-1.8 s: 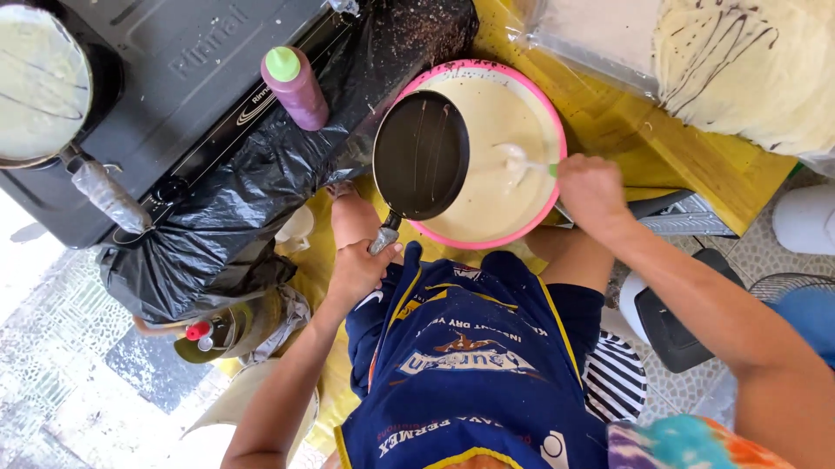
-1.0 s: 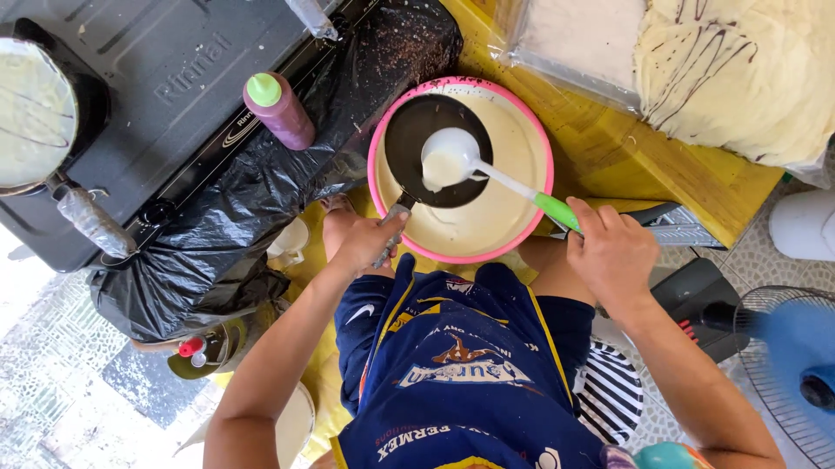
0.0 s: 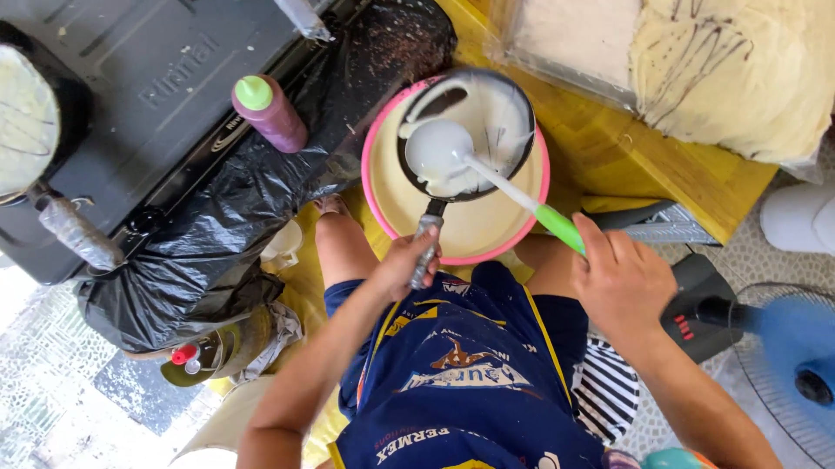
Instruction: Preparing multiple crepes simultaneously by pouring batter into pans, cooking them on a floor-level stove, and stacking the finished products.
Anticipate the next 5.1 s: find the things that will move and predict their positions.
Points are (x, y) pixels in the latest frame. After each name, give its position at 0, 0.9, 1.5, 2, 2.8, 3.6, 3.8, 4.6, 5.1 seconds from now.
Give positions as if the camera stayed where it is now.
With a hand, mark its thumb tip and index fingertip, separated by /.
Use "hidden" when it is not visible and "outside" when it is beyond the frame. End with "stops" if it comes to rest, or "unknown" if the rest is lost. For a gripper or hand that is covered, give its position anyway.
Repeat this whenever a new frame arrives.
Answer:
black frying pan with wrapped handle: (470, 137) (491, 178) (513, 169) (508, 158) (440, 170) (423, 158) (365, 148) outside (23, 116)
black frying pan with wrapped handle: (21, 120) (21, 120) (21, 120) (21, 120) (21, 120) (21, 120) (21, 120) outside (477, 69)
white ladle with green handle: (502, 184) (569, 159) (534, 175) (563, 192) (575, 178) (499, 239) (504, 245) (523, 256) (537, 264)
left hand: (434, 229)/(436, 253) (458, 283)/(453, 288) (470, 287)/(464, 289) (447, 273)/(436, 278) (403, 247)/(388, 272) (398, 272)/(392, 279) (373, 295)/(368, 297) (99, 277)/(129, 283) (71, 232)/(122, 216)
right hand: (595, 247)/(585, 216) (651, 238)/(650, 199) (638, 242)/(627, 205) (670, 262)/(657, 230) (627, 247)/(633, 219) (523, 261)/(524, 242) (511, 251)/(525, 253) (104, 154)/(83, 167) (551, 196)/(511, 171)

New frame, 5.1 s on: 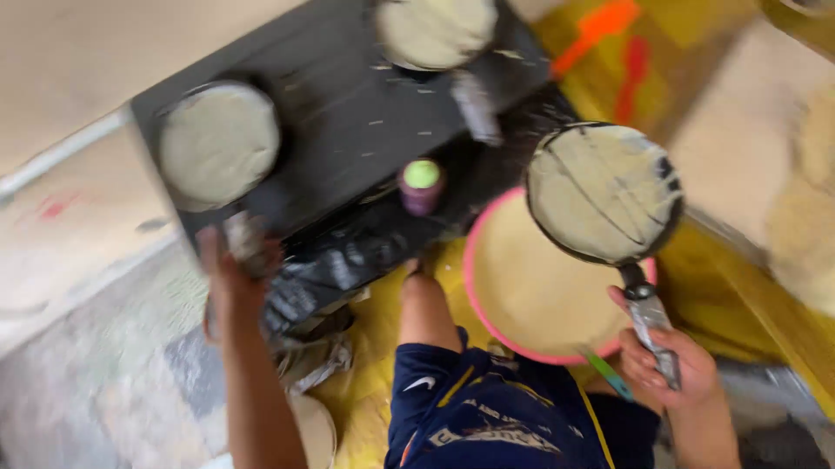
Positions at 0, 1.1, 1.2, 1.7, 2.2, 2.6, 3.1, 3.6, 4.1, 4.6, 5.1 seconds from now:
black frying pan with wrapped handle: (219, 147) hidden hidden (213, 166) stops
black frying pan with wrapped handle: (604, 194) outside outside (358, 226) (352, 279) (531, 313) (565, 318) (314, 246) (389, 228) (544, 253) (537, 263)
white ladle with green handle: (600, 366) (600, 366) (600, 366) (600, 366) (600, 366) (600, 366) (600, 366) (616, 360) (633, 354) (650, 348) (669, 357)
purple squeeze bottle with green cap: (420, 188) (420, 188) (420, 188) (432, 197) (445, 208) (572, 321) (667, 417) (434, 201) (435, 211) (437, 222) (437, 222)
left hand: (214, 239)/(251, 233) (419, 321)/(417, 321) (459, 329)/(453, 321) (444, 357)/(435, 340) (390, 401)/(385, 410) (495, 404)/(480, 413) (523, 413)/(506, 419) (376, 349)/(357, 355) (413, 341)/(388, 346) (499, 375)/(470, 366) (488, 329)/(467, 322)
right hand: (656, 335)/(614, 294) outside outside (462, 297)/(460, 317) (433, 211)/(460, 175) (583, 355)/(584, 304) (648, 418)/(658, 354) (422, 213)/(455, 167) (555, 328)/(570, 305) (673, 358)/(672, 358) (741, 418)/(738, 384)

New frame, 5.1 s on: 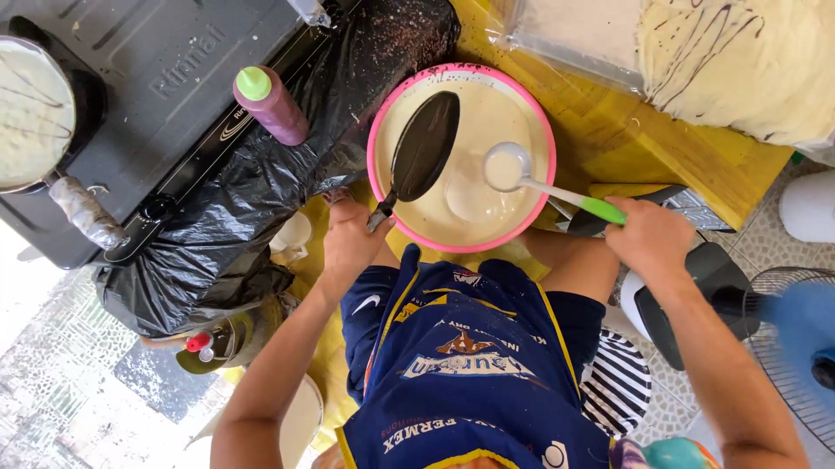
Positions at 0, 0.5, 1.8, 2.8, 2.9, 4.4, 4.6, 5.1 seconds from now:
black frying pan with wrapped handle: (425, 147) (413, 130) (495, 159) (472, 151) (457, 150) (407, 120) outside outside
black frying pan with wrapped handle: (308, 10) (308, 10) (308, 10) (308, 10) (308, 10) outside outside outside
white ladle with green handle: (548, 190) (489, 156) (525, 160) (547, 146) (554, 151) (522, 232) stops
left hand: (390, 223)/(371, 225) (387, 198)/(383, 224) (455, 238)/(437, 254) (435, 242)/(424, 255) (427, 240)/(410, 248) (405, 227)/(402, 241) (362, 118)/(370, 139) outside
right hand: (619, 227)/(614, 200) (560, 210)/(547, 177) (572, 225)/(578, 195) (579, 217)/(592, 188) (584, 219)/(596, 191) outside outside (591, 81)/(553, 75)

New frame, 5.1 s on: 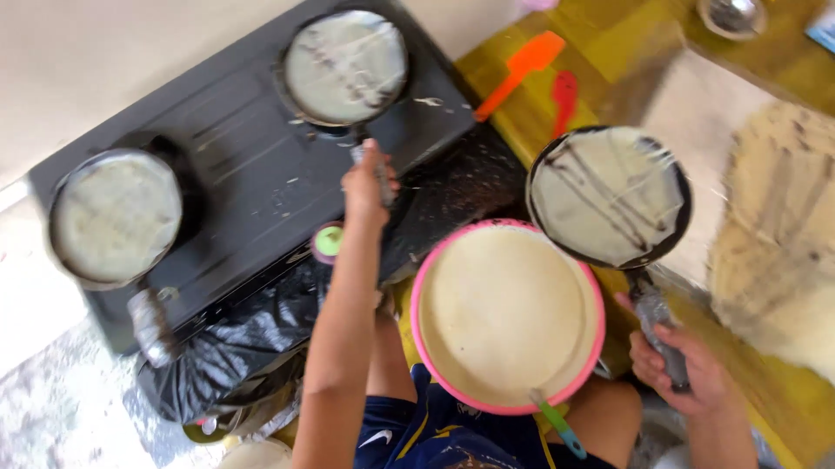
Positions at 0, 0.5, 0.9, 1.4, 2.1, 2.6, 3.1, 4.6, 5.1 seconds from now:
black frying pan with wrapped handle: (346, 68) (407, 94) (385, 265) stops
black frying pan with wrapped handle: (609, 197) outside outside (490, 216) (296, 350) (492, 411) (483, 402) (386, 364) (481, 395)
white ladle with green handle: (555, 418) (555, 418) (555, 418) (555, 418) (555, 418) (555, 418) (555, 418) (596, 434) (599, 366)
purple squeeze bottle with green cap: (327, 244) (327, 244) (327, 244) (327, 244) (409, 263) (548, 385) (607, 420) (343, 263) (343, 263)
left hand: (367, 143)/(383, 156) (355, 171)/(371, 175) (342, 215)/(400, 211) (519, 370)/(484, 308) (343, 459)/outside (470, 457)/(460, 463) (464, 458)/(456, 464) (392, 456)/(378, 458) (435, 402)/(406, 415)
right hand: (662, 329)/(623, 302) (803, 341)/outside (829, 328)/outside (499, 326)/(484, 333) (400, 271)/(430, 231) (560, 414)/(563, 353) (586, 441)/(601, 378) (550, 397)/(560, 375) (642, 378)/(640, 376)

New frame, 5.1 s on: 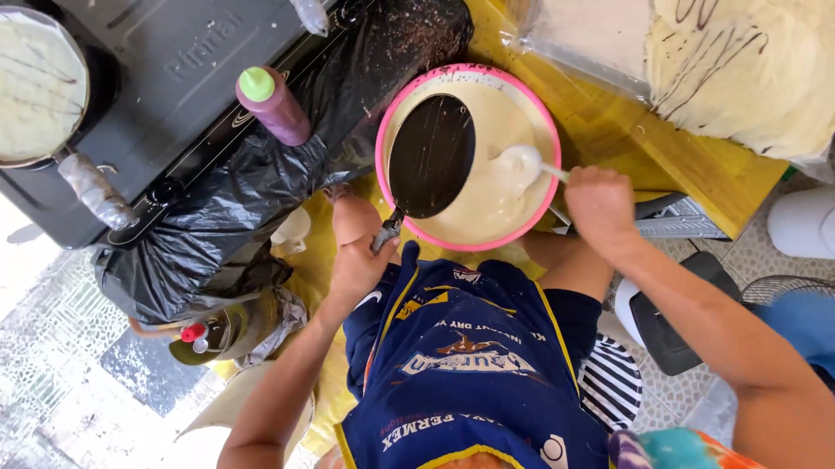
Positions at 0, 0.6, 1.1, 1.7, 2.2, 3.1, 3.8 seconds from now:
black frying pan with wrapped handle: (432, 156) (443, 134) (424, 128) (494, 141) (505, 164) (471, 156) (465, 150)
white ladle with green handle: (545, 168) (519, 167) (516, 132) (526, 158) (561, 151) (539, 199) (518, 236)
left hand: (398, 242)/(373, 261) (403, 202)/(395, 223) (395, 207)/(401, 234) (456, 196)/(450, 223) (450, 241)/(435, 254) (394, 216)/(373, 222) (372, 203)/(370, 201)
right hand: (584, 186)/(583, 185) (576, 213)/(577, 184) (578, 188)/(573, 156) (581, 221)/(584, 187) (595, 223)/(607, 195) (573, 237)/(572, 215) (526, 251)/(526, 240)

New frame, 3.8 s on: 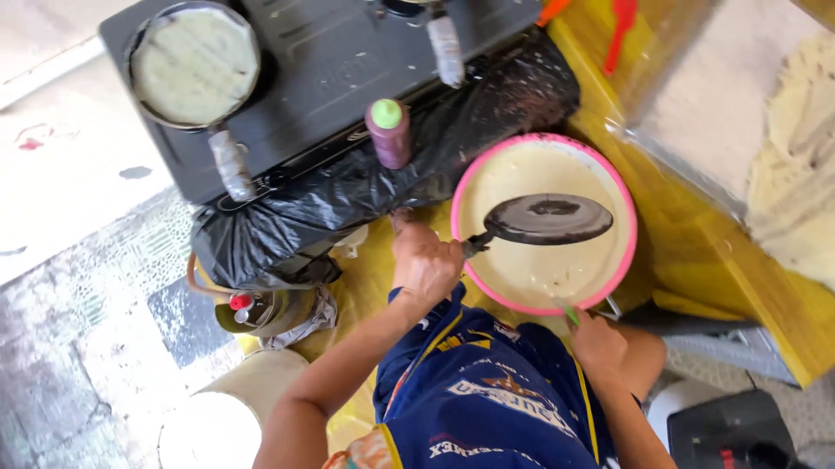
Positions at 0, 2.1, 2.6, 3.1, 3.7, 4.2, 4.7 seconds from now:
black frying pan with wrapped handle: (193, 66) outside (809, 83) (289, 170) (277, 190) (531, 261) (561, 271)
black frying pan with wrapped handle: (548, 219) hidden (203, 91) stops
white ladle with green handle: (568, 309) (601, 338) (601, 338) (601, 338) (601, 338) hidden hidden
purple squeeze bottle with green cap: (389, 133) (389, 133) (389, 133) (389, 133) (402, 143) (596, 331) (630, 346)
right hand: (573, 327)/(575, 316) (820, 262)/outside (743, 213)/(764, 198) (434, 190)/(463, 157) (392, 159)/(404, 131) (554, 325)/(580, 293) (594, 329)/(629, 305)

